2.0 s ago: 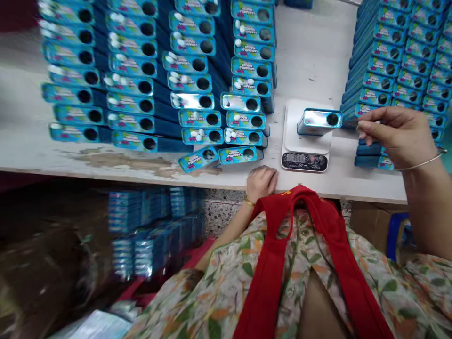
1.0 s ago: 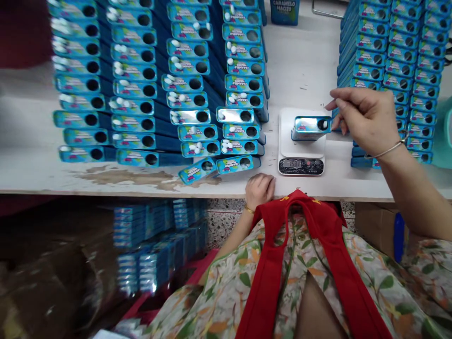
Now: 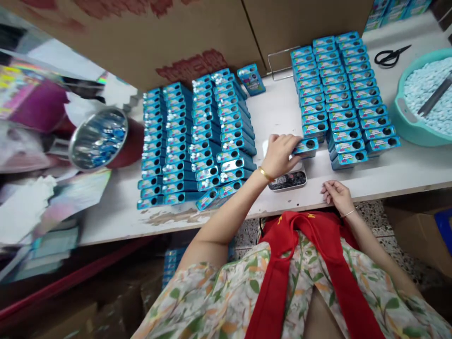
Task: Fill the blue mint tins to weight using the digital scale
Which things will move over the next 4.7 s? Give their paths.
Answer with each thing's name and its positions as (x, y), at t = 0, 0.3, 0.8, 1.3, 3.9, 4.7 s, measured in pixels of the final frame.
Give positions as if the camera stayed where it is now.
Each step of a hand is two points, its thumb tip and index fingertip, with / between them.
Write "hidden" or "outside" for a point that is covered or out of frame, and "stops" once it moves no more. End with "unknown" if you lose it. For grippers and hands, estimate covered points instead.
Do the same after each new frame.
blue mint tin: (304, 147) (318, 140) stops
blue mint tin: (251, 79) (251, 79) (254, 81) (282, 145) (278, 145) (278, 145)
left hand: (303, 154)/(301, 141) (318, 146)/(315, 129) (256, 80)/(256, 78) (283, 149)/(284, 143) (269, 197)/(269, 197) (269, 196)/(270, 196)
right hand: (324, 184)/(325, 187) (325, 184)/(324, 191) (323, 184)/(322, 191) (323, 184)/(324, 186) (412, 85)/(411, 99) (280, 139)/(283, 138)

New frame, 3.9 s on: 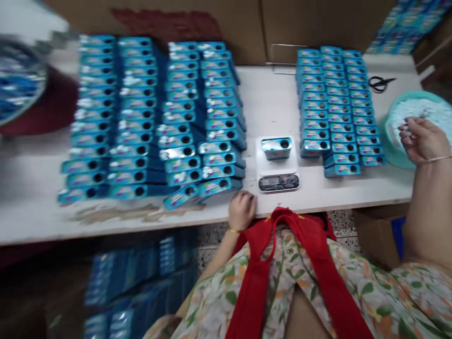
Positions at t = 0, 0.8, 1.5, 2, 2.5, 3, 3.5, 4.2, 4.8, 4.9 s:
left hand: (254, 199)/(254, 199) (255, 199)/(255, 198) (254, 199)/(255, 198) (255, 199)/(255, 199) (255, 199)/(254, 199) (255, 197)/(254, 198) (275, 175)/(262, 151) (255, 177)/(255, 159) (253, 201)/(255, 194) (257, 196)/(257, 186)
right hand: (401, 118)/(397, 129) (280, 142)/(283, 141) (280, 141)/(281, 139) (287, 141)/(290, 142) (275, 139)/(279, 136) (305, 184)/(306, 181) (307, 187)/(306, 184) stops

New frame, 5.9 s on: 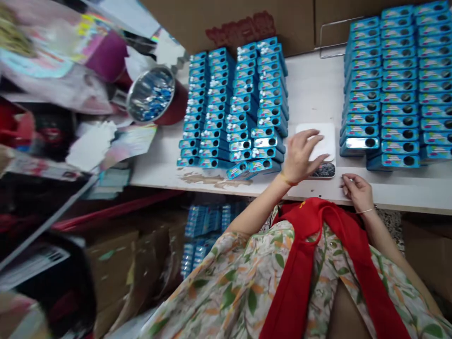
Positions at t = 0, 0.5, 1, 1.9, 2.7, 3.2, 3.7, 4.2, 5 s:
blue mint tin: (262, 166) (269, 161) (318, 134) (312, 133) (312, 133) (312, 133) (316, 133) (320, 155) (313, 156)
left hand: (328, 156)/(323, 138) (274, 168)/(274, 165) (322, 141)/(327, 124) (286, 184)/(283, 176) (285, 185)/(284, 178) (285, 185)/(284, 178) (320, 143)/(315, 121) (317, 160)/(319, 150) (313, 164)/(319, 158)
right hand: (343, 177)/(342, 176) (342, 177)/(342, 176) (343, 177)/(342, 177) (321, 134)/(327, 134) (328, 136)/(333, 141) (325, 179)/(329, 182) (332, 176)/(330, 181) (334, 158)/(330, 161) (332, 165)/(329, 165)

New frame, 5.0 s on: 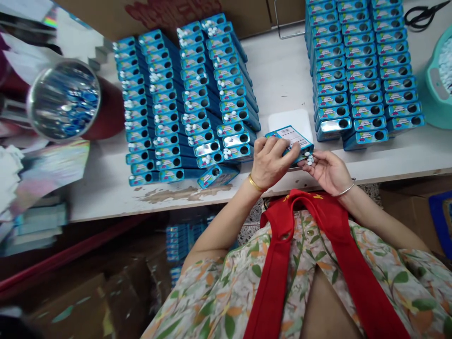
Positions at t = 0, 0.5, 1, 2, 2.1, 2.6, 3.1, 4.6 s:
blue mint tin: (292, 144) (312, 147) (336, 134) stops
blue mint tin: (237, 153) (237, 153) (237, 153) (298, 121) (298, 121) (291, 123) stops
left hand: (293, 152)/(298, 145) (315, 155)/(311, 138) (331, 151)/(325, 128) (302, 122)/(303, 123) (301, 126)/(303, 117) (268, 173)/(266, 165) (269, 173)/(269, 169) (285, 143)/(275, 116)
right hand: (312, 150)/(309, 151) (327, 164)/(323, 160) (334, 174)/(333, 169) (318, 184)/(315, 180) (320, 182)/(316, 179) (312, 166)/(311, 164) (301, 118)/(300, 115) (319, 173)/(324, 176)

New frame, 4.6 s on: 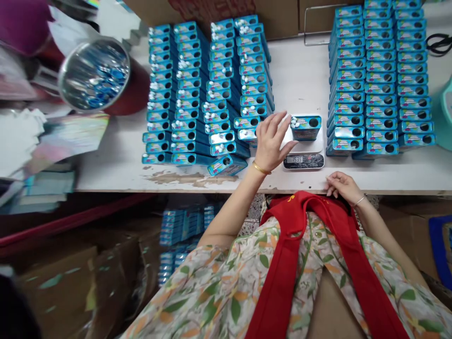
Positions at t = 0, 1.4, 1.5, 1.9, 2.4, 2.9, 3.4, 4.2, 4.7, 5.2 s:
blue mint tin: (306, 126) (306, 126) (306, 126) (306, 126) (309, 109) (314, 41) (319, 32) stops
left hand: (298, 144)/(291, 118) (275, 173)/(273, 164) (276, 175)/(273, 165) (277, 175)/(274, 166) (306, 113)/(309, 100) (313, 43)/(317, 27) (312, 90)/(315, 78) (276, 171)/(273, 163) (276, 167)/(273, 159) (277, 167)/(274, 159)
right hand: (326, 178)/(329, 182) (322, 144)/(327, 151) (323, 120)/(328, 130) (316, 106)/(319, 110) (339, 177)/(339, 184) (338, 178)/(339, 185) (339, 174)/(336, 181) (338, 166)/(338, 170) stops

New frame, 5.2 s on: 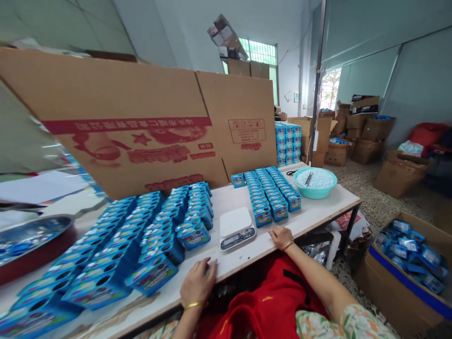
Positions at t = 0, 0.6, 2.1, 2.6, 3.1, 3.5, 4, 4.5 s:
left hand: (214, 262)/(211, 261) (217, 262)/(213, 258) (221, 217)/(220, 215) (215, 257)/(216, 260) stops

